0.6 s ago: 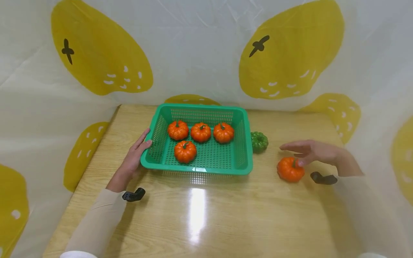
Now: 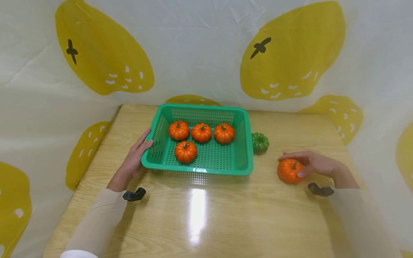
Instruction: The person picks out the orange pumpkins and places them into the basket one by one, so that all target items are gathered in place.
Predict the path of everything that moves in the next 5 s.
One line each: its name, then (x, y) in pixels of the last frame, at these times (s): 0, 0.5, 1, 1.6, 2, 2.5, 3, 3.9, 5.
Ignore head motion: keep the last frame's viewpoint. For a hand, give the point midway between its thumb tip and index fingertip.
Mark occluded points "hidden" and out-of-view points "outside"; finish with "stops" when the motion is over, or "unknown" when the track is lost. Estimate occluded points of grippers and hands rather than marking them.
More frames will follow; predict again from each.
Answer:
small orange pumpkin: (290, 171) (287, 167) (284, 165) (279, 161) (273, 155) (265, 153) (257, 149) (248, 146) (233, 148)
right hand: (294, 167) (293, 164) (290, 161) (285, 156) (279, 152) (270, 149) (263, 146) (251, 142) (237, 144)

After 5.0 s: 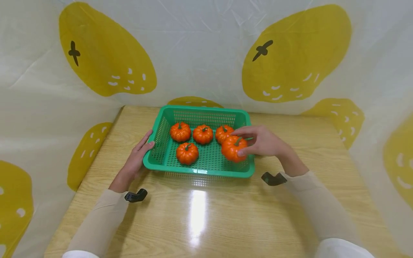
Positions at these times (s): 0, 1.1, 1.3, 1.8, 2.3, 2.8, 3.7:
small orange pumpkin: (235, 149) (228, 151) (226, 152) (223, 153) stops
right hand: (239, 146) (230, 148) (228, 149) (225, 151) (223, 150) (223, 149) (222, 152)

